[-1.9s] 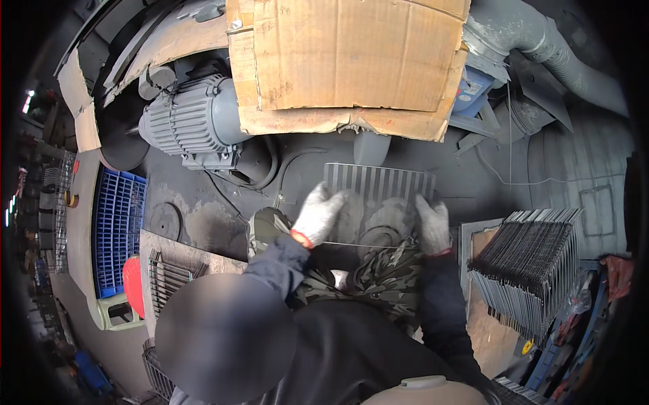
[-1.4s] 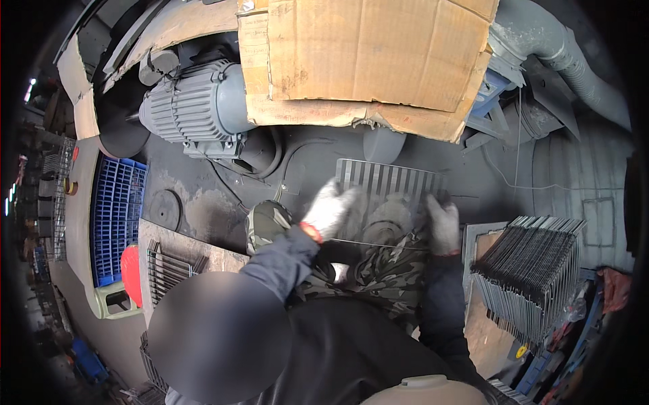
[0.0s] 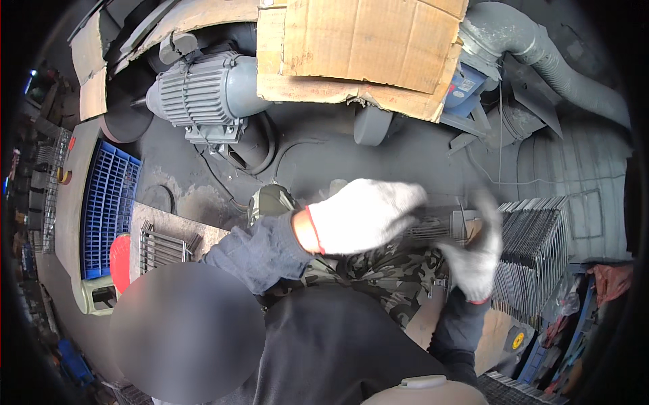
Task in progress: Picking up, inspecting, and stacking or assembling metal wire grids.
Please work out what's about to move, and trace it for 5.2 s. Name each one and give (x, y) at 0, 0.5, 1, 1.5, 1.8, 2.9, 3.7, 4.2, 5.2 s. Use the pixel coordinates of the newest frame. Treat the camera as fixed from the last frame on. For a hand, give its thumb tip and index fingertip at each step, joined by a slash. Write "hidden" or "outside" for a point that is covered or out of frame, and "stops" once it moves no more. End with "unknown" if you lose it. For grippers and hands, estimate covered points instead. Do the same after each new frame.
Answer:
metal wire grid: (426, 227) (377, 187) (380, 187) (379, 186) (339, 180) (552, 211) (554, 255) stops
left hand: (406, 221)/(417, 203) (334, 176)/(324, 175) (353, 166)/(343, 167) (351, 166)/(344, 164) (308, 156)/(309, 162) (390, 175)/(396, 170) (376, 239)/(380, 239) (373, 239)/(378, 242) (366, 237)/(373, 240)
right hand: (450, 230)/(476, 198) (427, 212)/(429, 201) (412, 182)/(410, 176) (413, 180)/(409, 173) (382, 170)/(376, 177) (582, 281)/(579, 273) (535, 270)/(556, 253) (538, 277)/(555, 260) (538, 273)/(554, 253)

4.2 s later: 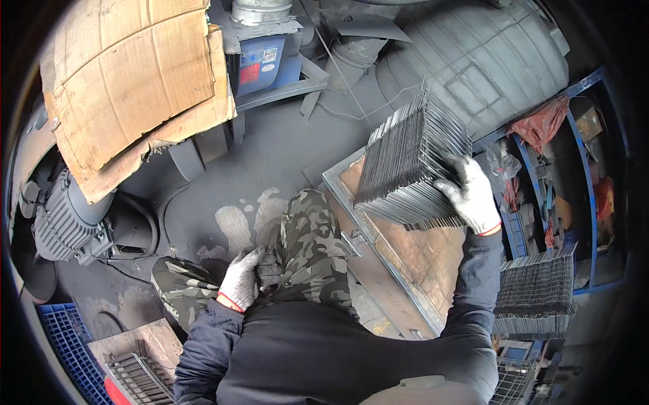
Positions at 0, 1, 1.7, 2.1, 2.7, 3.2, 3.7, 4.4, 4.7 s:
metal wire grid: (446, 150) (451, 151) (466, 155) (453, 154) (451, 151) hidden hidden hidden hidden
metal wire grid: hidden hidden hidden hidden hidden hidden (153, 377) (132, 347) (175, 249)
left hand: (259, 252)/(266, 250) (253, 254)/(262, 251) (250, 254)/(256, 254) (256, 255)/(265, 253) (255, 256)/(262, 253) (210, 275)/(213, 269) (133, 393)/(131, 393) (108, 351)/(97, 338) (141, 252)/(107, 232)
right hand: (443, 181)/(451, 155) (442, 178)/(447, 148) (461, 178)/(467, 153) (451, 198)/(452, 173) (441, 195)/(447, 169) (423, 182)/(433, 158) (344, 214)/(376, 194) (212, 268)/(199, 217) (206, 217)/(205, 210)

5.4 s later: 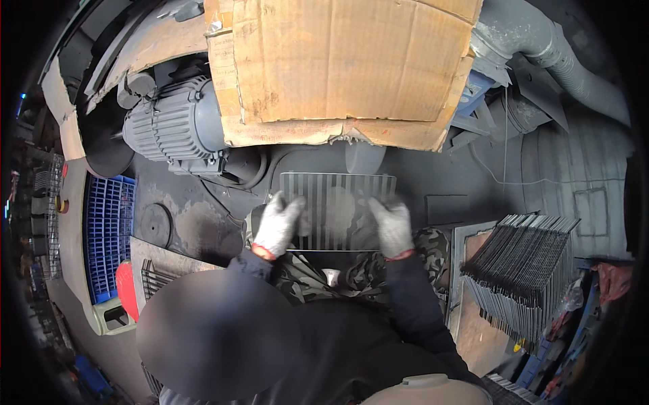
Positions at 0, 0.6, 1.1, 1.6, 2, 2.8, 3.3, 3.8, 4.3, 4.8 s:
metal wire grid: (336, 212) (362, 212) (361, 213) (321, 210) (380, 246) (377, 236) (332, 215) (330, 216) (319, 213) (324, 211)
left hand: (307, 201)/(303, 199) (334, 202)/(331, 198) (331, 198)/(336, 197) (283, 196)/(291, 193) (372, 242)/(378, 223) (347, 220)/(342, 215) (310, 197)/(305, 194) (311, 200)/(307, 197) (286, 194)/(291, 192) (292, 197)/(295, 194)
right hand: (376, 203)/(375, 198) (402, 205)/(399, 207) (411, 207)/(403, 204) (382, 207)/(373, 202) (448, 248)/(483, 227) (434, 223)/(441, 210) (377, 201)/(375, 194) (370, 199)/(369, 191) (368, 198)/(363, 197) (369, 198)/(365, 186)

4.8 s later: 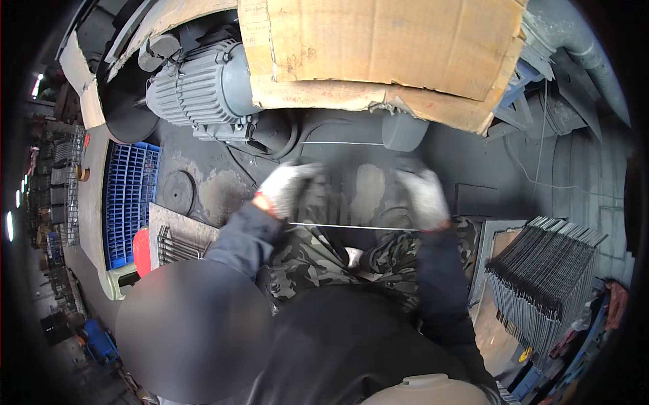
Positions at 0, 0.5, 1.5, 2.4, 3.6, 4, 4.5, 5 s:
metal wire grid: (355, 186) (359, 220) (378, 213) (369, 187) (581, 308) hidden hidden hidden
metal wire grid: hidden hidden hidden hidden hidden hidden (194, 258) (191, 272)
left hand: (322, 168)/(325, 166) (317, 214)/(314, 201) (332, 205)/(322, 196) (335, 170)/(330, 166) (378, 247)/(380, 240) (201, 234)/(200, 227) (163, 260)/(160, 258) (153, 263)/(148, 257)
right hand: (403, 177)/(400, 164) (441, 215)/(462, 194) (424, 219)/(435, 205) (409, 175)/(410, 169) (567, 326)/(577, 317) (554, 323)/(567, 320) (495, 291)/(513, 284) (432, 262)/(450, 238)

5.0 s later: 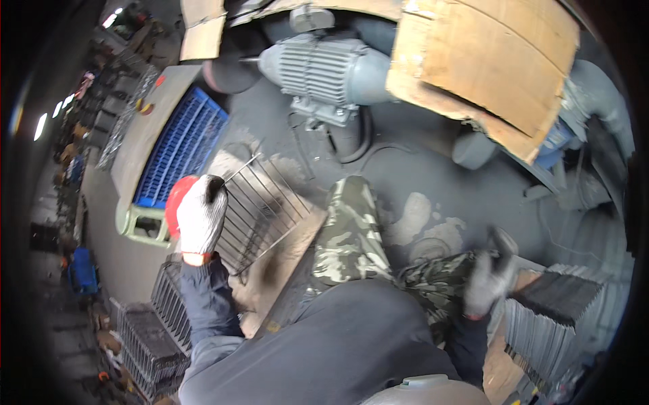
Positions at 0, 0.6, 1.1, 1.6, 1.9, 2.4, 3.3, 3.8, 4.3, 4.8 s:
metal wire grid: (256, 213) (443, 207) (439, 199) (451, 226) (452, 230) (455, 251) (465, 209) (468, 212) (461, 209) (442, 198)
left hand: (220, 189)/(218, 182) (426, 182)/(420, 174) (422, 173)/(416, 170) (429, 199)/(426, 195) (429, 204)/(428, 198) (437, 220)/(437, 216) (447, 187)/(439, 187) (445, 188)/(439, 183) (441, 187)/(437, 183) (424, 174)/(424, 177)
right hand: (481, 250)/(497, 230) (481, 205)/(485, 197) (473, 197)/(473, 192) (490, 228)/(490, 223) (492, 296)/(502, 292) (489, 320)/(502, 318) (494, 209)/(495, 207) (494, 214)/(495, 210) (493, 209)/(491, 204) (482, 204)/(474, 201)

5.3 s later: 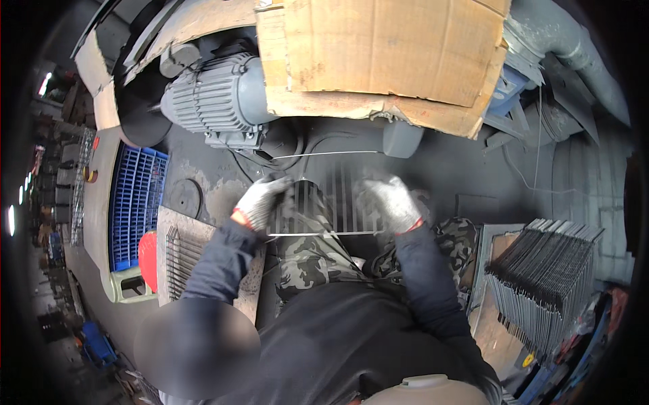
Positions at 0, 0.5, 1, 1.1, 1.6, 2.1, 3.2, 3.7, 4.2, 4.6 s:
metal wire grid: (329, 194) (356, 224) (386, 201) (383, 211) (380, 198) (399, 200) (424, 199) (458, 251) (428, 237) (421, 229)
left hand: (289, 181)/(292, 183) (340, 232)/(331, 215) (346, 202)/(340, 197) (350, 201)/(341, 197) (356, 184)/(349, 180) (374, 182)/(368, 181) (390, 176)/(392, 179) (426, 225)/(426, 215) (385, 210)/(387, 210) (380, 203)/(384, 203)
right hand: (368, 188)/(361, 179) (376, 225)/(382, 199) (433, 228)/(447, 212) (445, 222)/(455, 207) (416, 189)/(415, 184) (431, 192)/(427, 189) (474, 196)/(465, 194) (526, 274)/(518, 251) (503, 242)/(489, 226) (491, 227)/(475, 212)

